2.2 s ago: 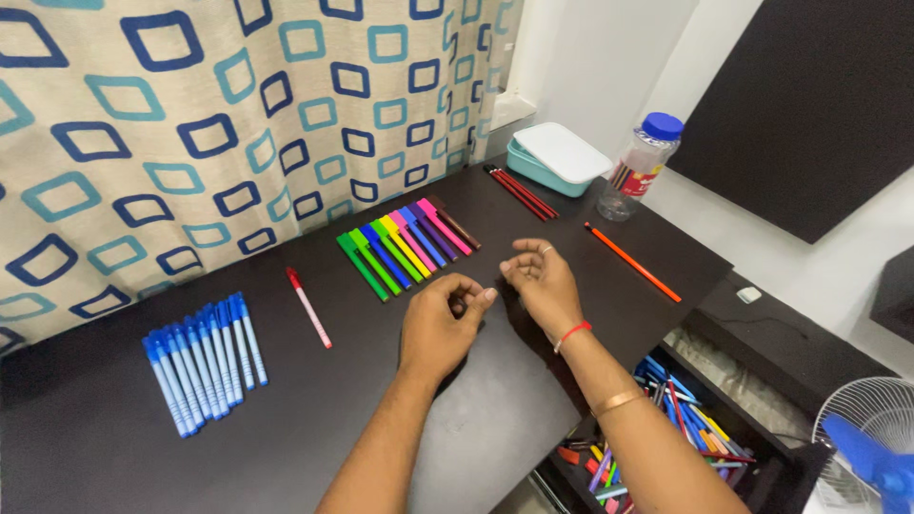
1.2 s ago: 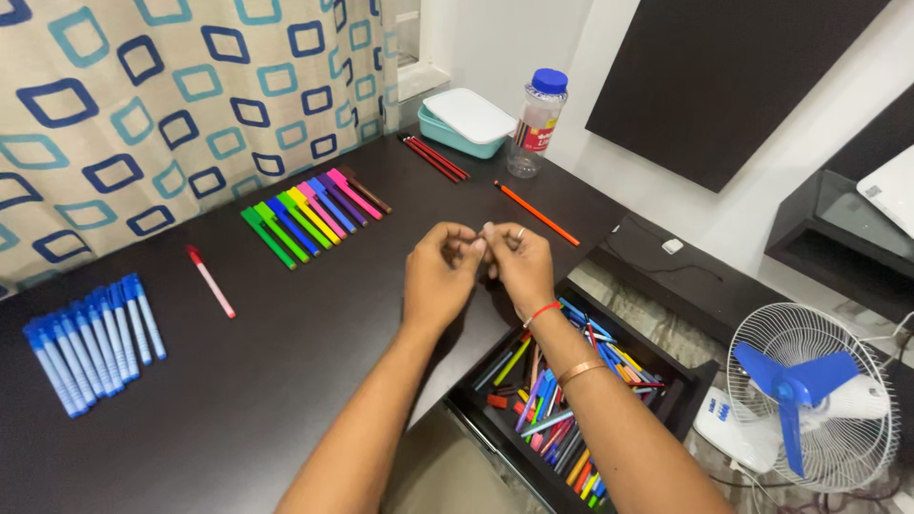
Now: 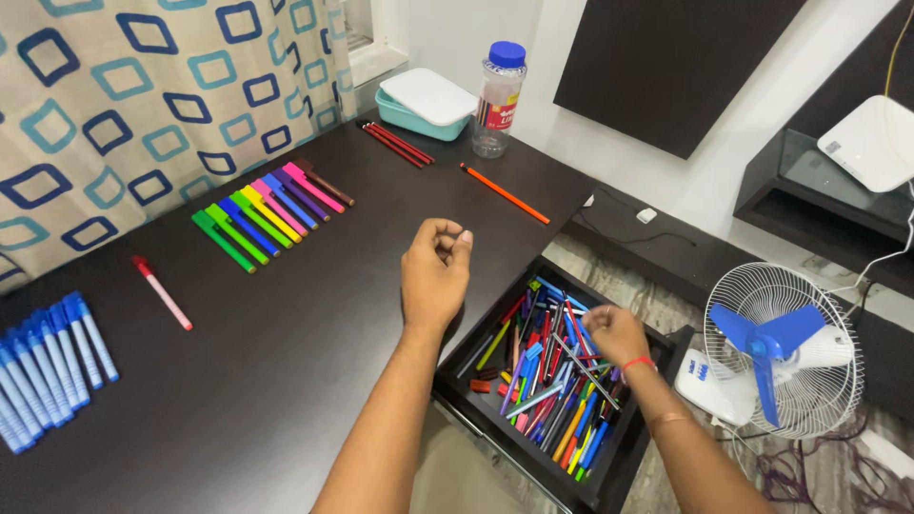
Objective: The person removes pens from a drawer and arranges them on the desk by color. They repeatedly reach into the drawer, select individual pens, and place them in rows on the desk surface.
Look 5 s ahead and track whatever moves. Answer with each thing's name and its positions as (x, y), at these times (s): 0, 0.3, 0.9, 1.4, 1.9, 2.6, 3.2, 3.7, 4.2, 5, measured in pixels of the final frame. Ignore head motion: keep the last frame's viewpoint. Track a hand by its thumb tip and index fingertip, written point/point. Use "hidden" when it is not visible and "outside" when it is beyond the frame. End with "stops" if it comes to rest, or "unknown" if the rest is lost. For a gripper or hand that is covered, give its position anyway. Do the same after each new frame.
gray pencil: (586, 373) (586, 373) (583, 362) (585, 351) (591, 276) (481, 247) (455, 239) (452, 238) (444, 232) (370, 201)
left hand: (468, 235)/(458, 233) (468, 232)/(461, 233) (467, 234)/(459, 236) (467, 234)/(462, 236) (468, 234)/(462, 238) (475, 231)/(468, 239) (451, 220)/(454, 234) (449, 222)/(452, 231) (439, 215)/(440, 224) (360, 191)/(368, 198)
right hand: (589, 321)/(585, 321) (590, 356)/(592, 350) (583, 375)/(592, 373) (585, 353)/(585, 357) (590, 285)/(590, 283) (477, 267)/(483, 255) (475, 228)/(472, 231) (446, 223)/(452, 216) (443, 207)/(452, 215) (415, 242)/(421, 233)

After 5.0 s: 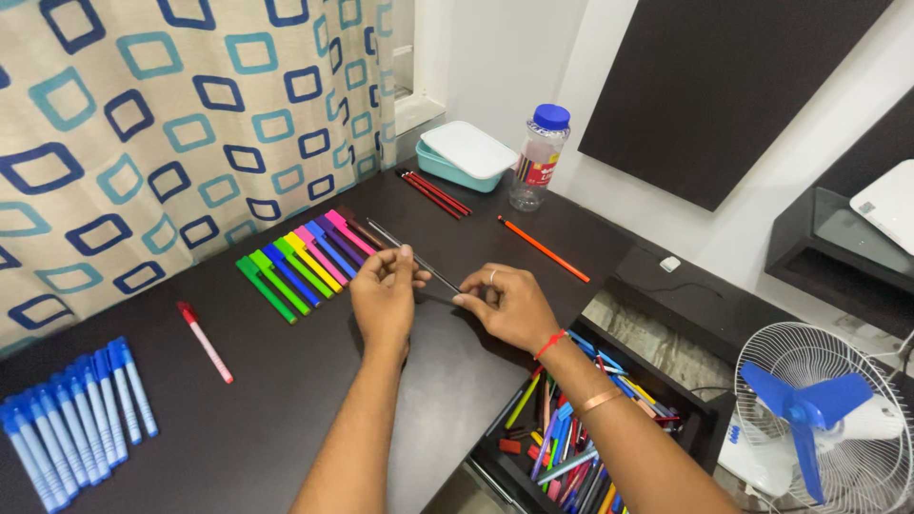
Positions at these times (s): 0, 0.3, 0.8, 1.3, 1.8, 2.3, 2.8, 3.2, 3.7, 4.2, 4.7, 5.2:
gray pencil: (416, 258) (416, 257) (407, 209) (389, 213) stops
left hand: (406, 248)/(412, 254) (408, 248)/(413, 256) (429, 252)/(427, 263) (427, 246)/(425, 268) (426, 248)/(427, 265) (425, 250)/(426, 269) (430, 251)/(425, 272) (439, 258)/(433, 276) (541, 276)/(524, 271) (548, 287)/(532, 280) (557, 297)/(550, 306) (562, 301)/(554, 309)
right hand: (458, 300)/(464, 291) (457, 295)/(462, 285) (439, 242)/(442, 237) (414, 235)/(418, 226) (414, 238)/(421, 229) (413, 236)/(423, 231) (445, 239)/(447, 249) (510, 278)/(511, 280) (528, 274)/(525, 269) (535, 263)/(531, 267) (587, 311)/(580, 320) (608, 435)/(600, 420)

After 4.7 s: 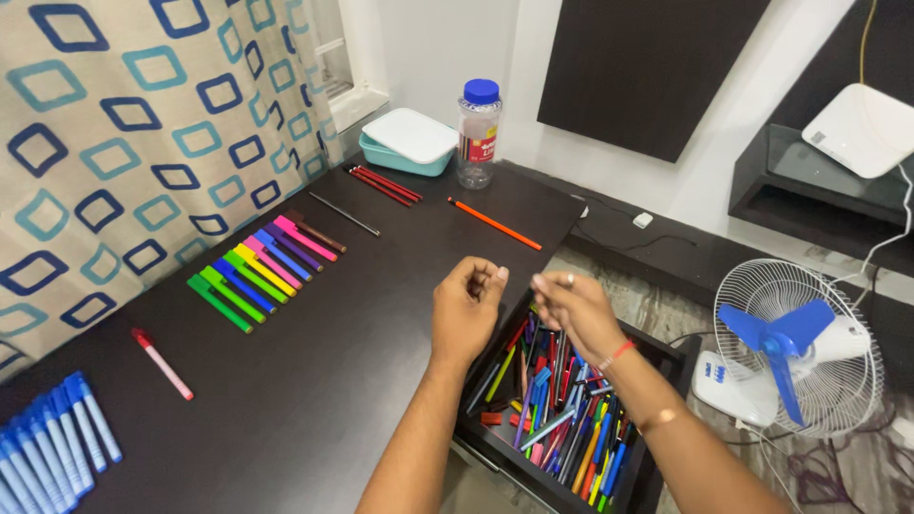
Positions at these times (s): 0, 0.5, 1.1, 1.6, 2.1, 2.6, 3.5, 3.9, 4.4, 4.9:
gray pencil: hidden (558, 359) (558, 359) (558, 359) (560, 362) (577, 360) (511, 254) (476, 252) (461, 250) (462, 250)
left hand: (504, 270)/(499, 280) (509, 273)/(503, 282) (509, 273)/(505, 282) (508, 274)/(503, 281) (508, 274)/(503, 281) (506, 272)/(502, 281) (507, 268)/(502, 268) (490, 258)/(492, 264) (468, 254)/(475, 256) (471, 253)/(474, 253)
right hand: (541, 280)/(537, 289) (587, 397)/(578, 384) (570, 401)/(565, 389) (538, 403)/(543, 373) (564, 393)/(576, 382) (585, 382)/(581, 376) (508, 313)/(508, 298) (510, 295)/(508, 285) (456, 245)/(449, 234) (442, 230)/(442, 226)

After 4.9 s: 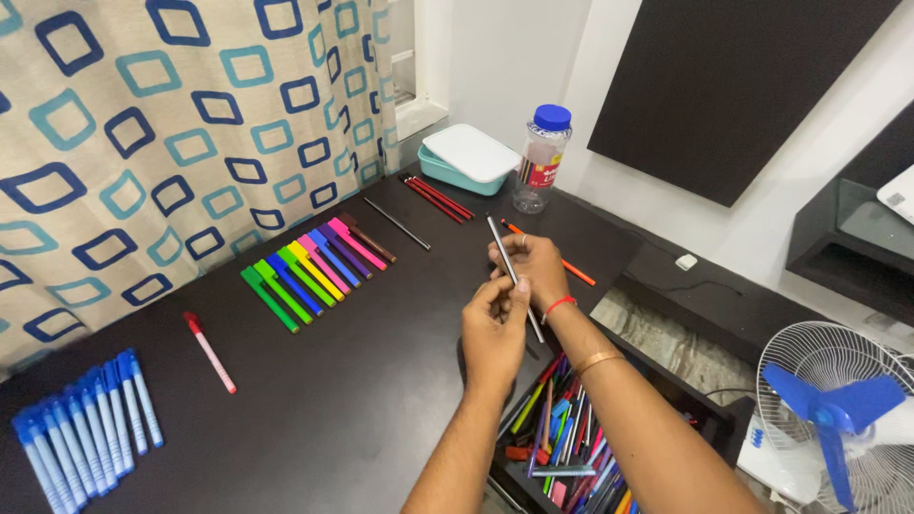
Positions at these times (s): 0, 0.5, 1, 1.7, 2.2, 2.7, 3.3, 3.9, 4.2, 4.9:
gray pencil: (516, 278) (444, 261) (384, 256) (386, 253) (383, 255) (428, 198) (410, 204) (405, 213) stops
left hand: (527, 284)/(528, 283) (456, 260)/(446, 263) (396, 261)/(388, 263) (398, 259)/(388, 256) (399, 259)/(391, 261) (414, 263)/(409, 272) stops
right hand: (493, 254)/(493, 250) (494, 252)/(493, 250) (486, 257)/(486, 253) (427, 297)/(427, 286) (429, 288)/(427, 278) (449, 241)/(452, 238) (434, 232)/(440, 229) (429, 236)/(436, 232) stops

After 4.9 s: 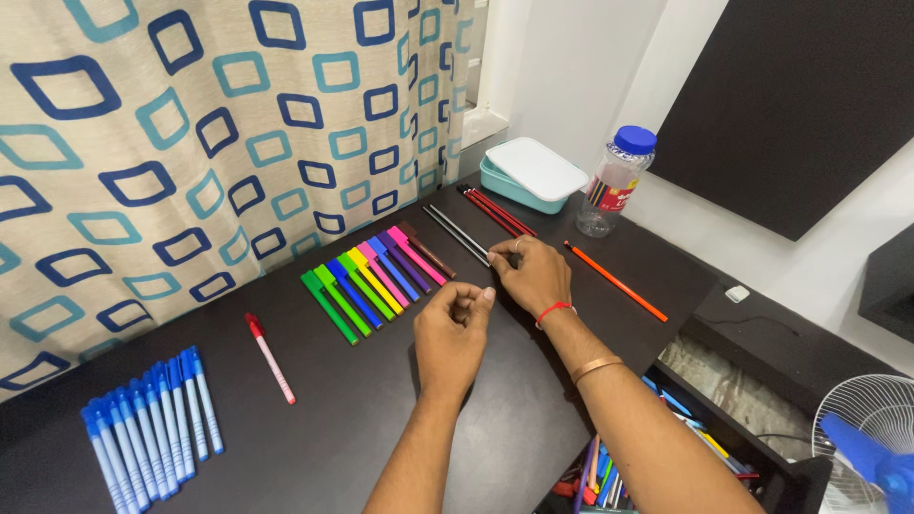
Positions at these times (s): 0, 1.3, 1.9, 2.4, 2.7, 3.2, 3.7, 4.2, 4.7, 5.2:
left hand: (490, 292)/(485, 300) (493, 291)/(482, 304) (503, 306)/(491, 312) (568, 319)/(559, 315) (642, 314)/(637, 308) (654, 331)/(646, 337) stops
right hand: (492, 257)/(494, 253) (534, 252)/(533, 256) (569, 317)/(573, 314) (599, 304)/(600, 303) (617, 302)/(609, 296) (668, 353)/(659, 350) (671, 501)/(644, 447) (670, 488)/(659, 468) (627, 491)/(627, 465) (650, 483)/(653, 467)

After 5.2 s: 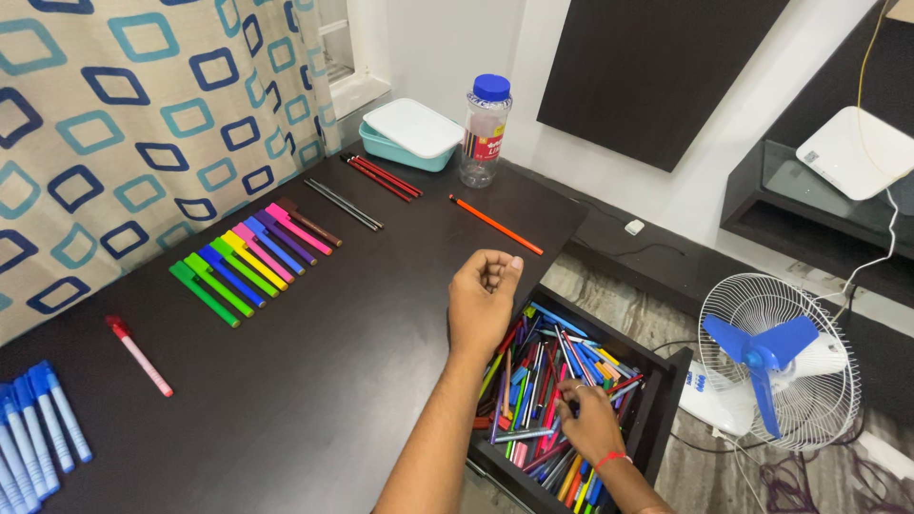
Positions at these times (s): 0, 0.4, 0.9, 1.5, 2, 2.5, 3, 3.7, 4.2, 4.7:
red pencil with black end: hidden (573, 374) (582, 364) (543, 270) (507, 270) (489, 263) (479, 262) (410, 262) (375, 276) (331, 259)
left hand: (519, 261)/(516, 267) (519, 260)/(516, 266) (518, 260)/(516, 268) (534, 264)/(531, 264) (505, 253)/(508, 259) (486, 248)/(493, 250) (473, 243)/(478, 248) (413, 243)/(413, 252) (375, 254)/(379, 263) (326, 245)/(328, 252)
right hand: (558, 403)/(560, 389) (571, 407)/(575, 396) (598, 391)/(593, 378) (558, 326)/(554, 307) (551, 293)/(539, 284) (487, 242)/(480, 235) (456, 231)/(454, 233) (454, 232)/(452, 235) (452, 232)/(450, 235) (386, 278)/(387, 268)

